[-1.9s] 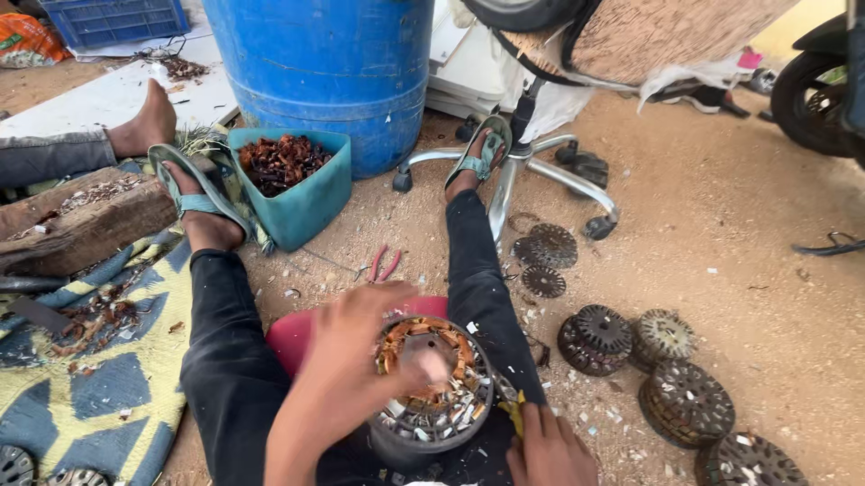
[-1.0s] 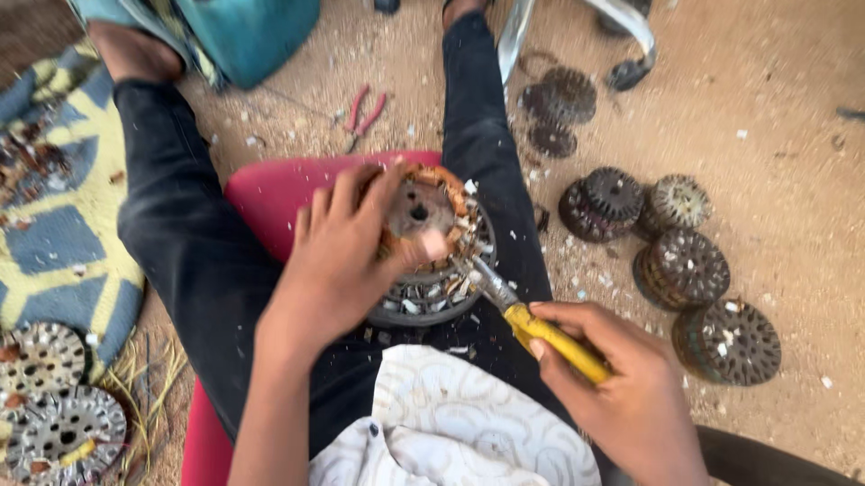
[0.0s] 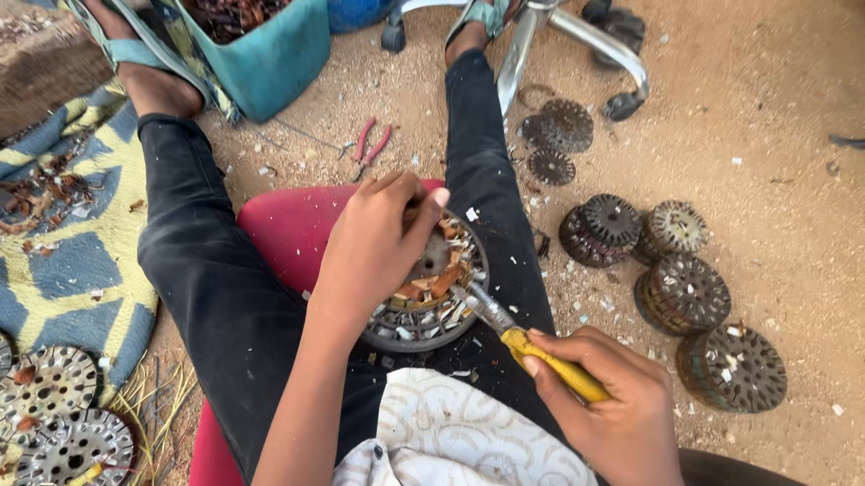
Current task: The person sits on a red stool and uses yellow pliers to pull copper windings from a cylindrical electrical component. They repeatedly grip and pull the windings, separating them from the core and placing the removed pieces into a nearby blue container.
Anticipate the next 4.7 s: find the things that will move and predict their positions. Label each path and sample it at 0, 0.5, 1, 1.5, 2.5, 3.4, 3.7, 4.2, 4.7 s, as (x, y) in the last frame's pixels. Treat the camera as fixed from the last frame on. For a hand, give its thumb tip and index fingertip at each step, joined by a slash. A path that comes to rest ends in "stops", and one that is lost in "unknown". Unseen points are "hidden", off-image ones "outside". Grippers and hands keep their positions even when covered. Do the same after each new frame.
yellow-handled pliers: (522, 344) (500, 338) (502, 318) (534, 340) (588, 330) (556, 327) stops
stator with copper windings: (424, 263) (421, 254) (436, 253) (441, 251) (446, 230) stops
small piece of copper winding: hidden hidden hidden hidden (521, 246) (517, 268) (529, 273) (529, 274) (525, 295)
left hand: (440, 193)/(417, 205) (426, 180)/(413, 192) (433, 175)/(429, 198) (436, 182)/(423, 204) (542, 290)/(534, 216) (522, 302)/(517, 245) (529, 311)/(533, 253) (540, 317)/(533, 258) (531, 329)/(531, 270)
right hand: (536, 366)/(538, 346) (505, 340)/(516, 329) (499, 327)/(517, 306) (527, 343)/(555, 303) (609, 340)/(561, 331) (552, 289)/(550, 271) (528, 291)/(532, 278) (535, 294)/(540, 289) (530, 299)/(534, 290)

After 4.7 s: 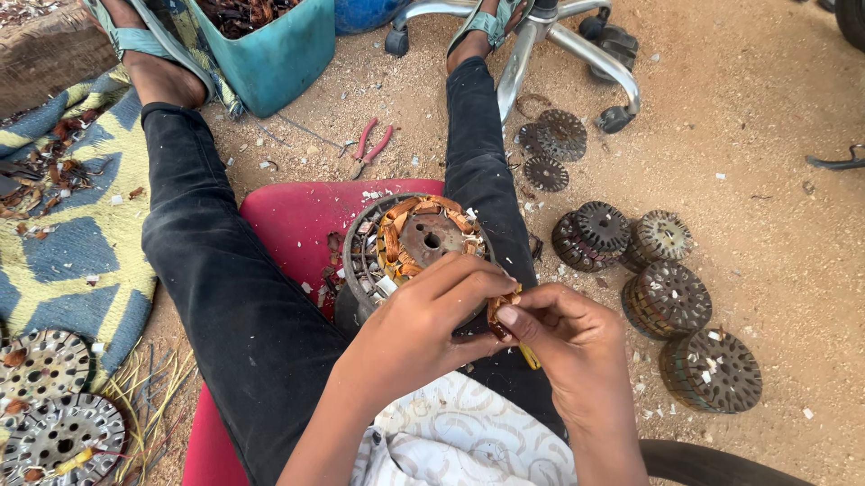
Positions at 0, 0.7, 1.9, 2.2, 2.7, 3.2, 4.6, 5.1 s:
stator with copper windings: (428, 240) (428, 240) (428, 240) (428, 240) (428, 240) (428, 240) (428, 240) (435, 265)
small piece of copper winding: (501, 313) (470, 294) (481, 313) (489, 319) (490, 332) (476, 318) (478, 327) hidden
left hand: (504, 348)/(506, 290) (487, 340)/(470, 269) (490, 355)/(487, 279) (496, 359)/(496, 291) (487, 361)/(485, 301) (488, 355)/(478, 290) (483, 363)/(491, 300) (473, 344)/(450, 239)
right hand: (507, 316)/(512, 307) (635, 295)/(687, 261) (585, 273)/(611, 252) (536, 312)/(539, 295) (513, 319)/(516, 319) (595, 302)/(617, 287) (499, 362)/(507, 302) unknown

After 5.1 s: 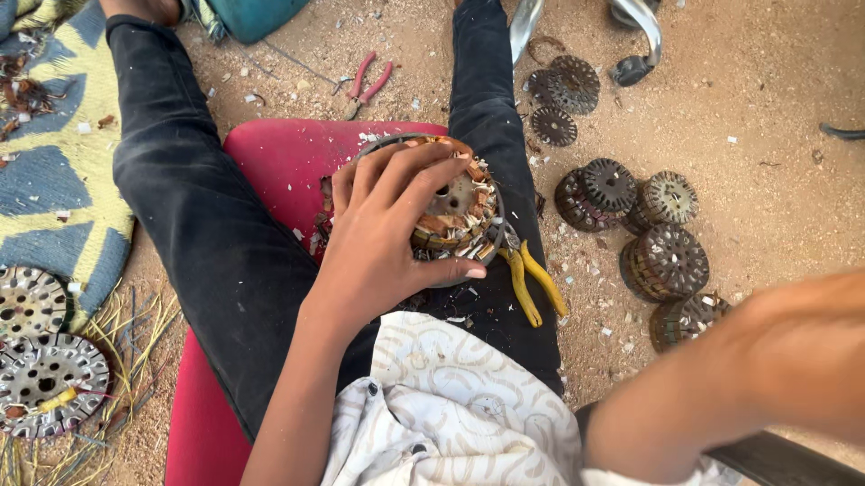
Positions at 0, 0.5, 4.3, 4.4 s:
stator with copper windings: (439, 197) (437, 191) (417, 180) (417, 180)
left hand: (478, 277)/(462, 161) (453, 253)/(420, 149) unknown

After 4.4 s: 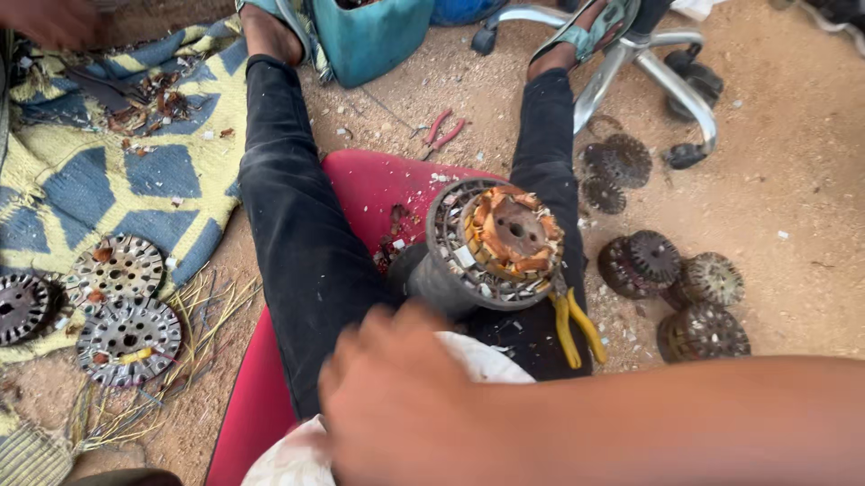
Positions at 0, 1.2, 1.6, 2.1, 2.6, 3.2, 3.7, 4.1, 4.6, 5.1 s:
yellow-handled pliers: (569, 316) (569, 316) (560, 305) (608, 273) (583, 291) (602, 296) (596, 286) (564, 295) (556, 292) (632, 273)
stator with copper windings: (512, 234) (512, 234) (519, 247) (502, 246) (492, 242) (502, 244) (502, 243) (503, 239) (508, 242) (513, 247)
curved piece of copper winding: hidden hidden hidden hidden hidden hidden hidden (516, 251) (524, 263) (607, 244)
left hand: (388, 44)/(395, 32) (496, 418)/(495, 404) (580, 228)/(560, 222) (506, 189)/(491, 195) (502, 186)/(493, 188) (504, 176)/(493, 201) (513, 178)/(500, 195) (505, 172)/(496, 197) (520, 173)/(498, 204) (550, 197)/(548, 160)
right hand: (327, 441)/(349, 403) outside (545, 345)/(569, 329) (605, 287)/(632, 298) (584, 303)/(595, 306) (597, 316)/(587, 291) (592, 297)/(583, 290) (561, 316)/(567, 301) (528, 315)/(542, 303) (592, 285)/(590, 266)

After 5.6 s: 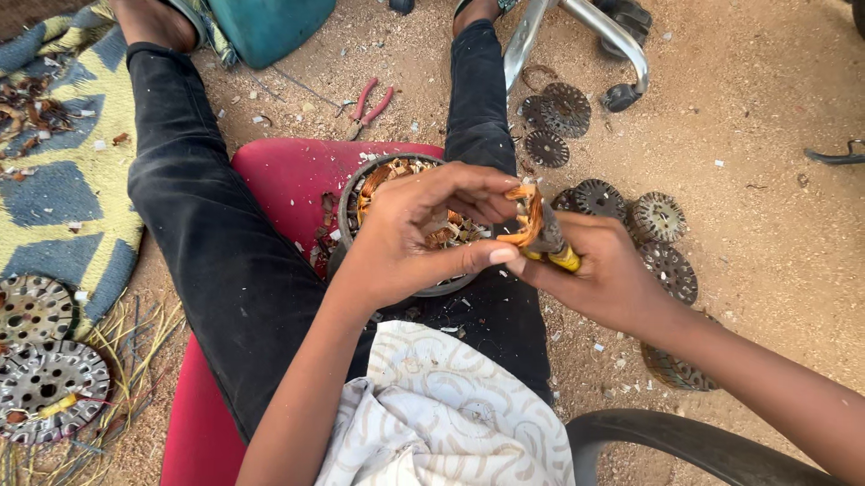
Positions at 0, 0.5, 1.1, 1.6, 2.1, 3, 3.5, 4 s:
yellow-handled pliers: (554, 244) (530, 281) (483, 303) (499, 310) stops
curved piece of copper winding: (526, 216) (477, 190) (479, 195) (466, 186) (467, 179) (518, 235) (527, 244) (525, 241)
left hand: (508, 255)/(511, 181) (480, 225)/(447, 169) (480, 232)/(447, 181) (467, 229)/(430, 175) (470, 220)/(428, 163) (508, 279)/(497, 217) (539, 274)/(525, 224) (535, 278)/(518, 221)
right hand: (516, 271)/(511, 242) (527, 302)/(536, 282) (511, 331)/(510, 305) outside/(517, 482) (506, 297)/(505, 281) (556, 250)/(550, 227) (545, 242)/(539, 227) (546, 249)/(540, 236)

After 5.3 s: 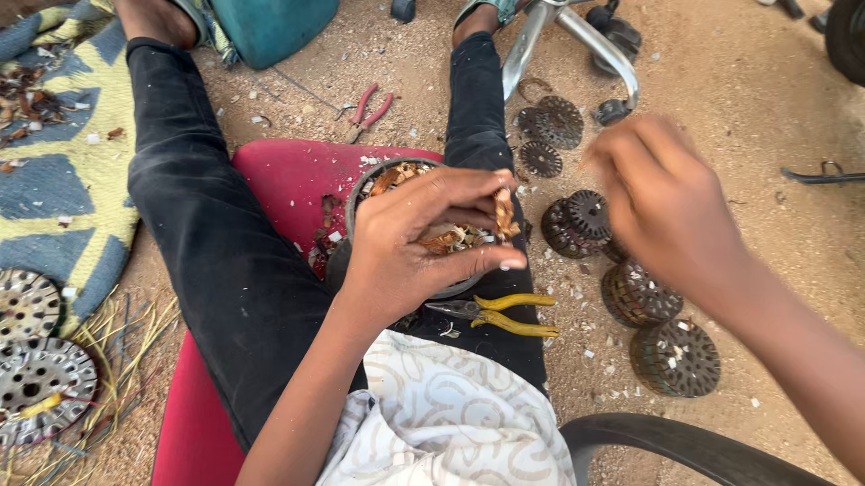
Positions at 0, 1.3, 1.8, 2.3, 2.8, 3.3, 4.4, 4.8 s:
curved piece of copper winding: (504, 215) (546, 224) (525, 234) (540, 226) (534, 236) (528, 241) (510, 256) (503, 260)
left hand: (514, 248)/(501, 171) (505, 258)/(516, 239) (453, 203)/(458, 153) (516, 260)/(525, 229) (513, 258)/(509, 244) (503, 258)/(502, 240) (501, 252)/(493, 239) (489, 264)/(492, 250)
right hand: (605, 169)/(597, 156) (555, 244)/(554, 211) (543, 253)/(541, 224) (552, 243)/(544, 224) (543, 257)/(539, 234) (538, 261)/(530, 240) (521, 266)/(513, 249) (509, 272)/(499, 251)

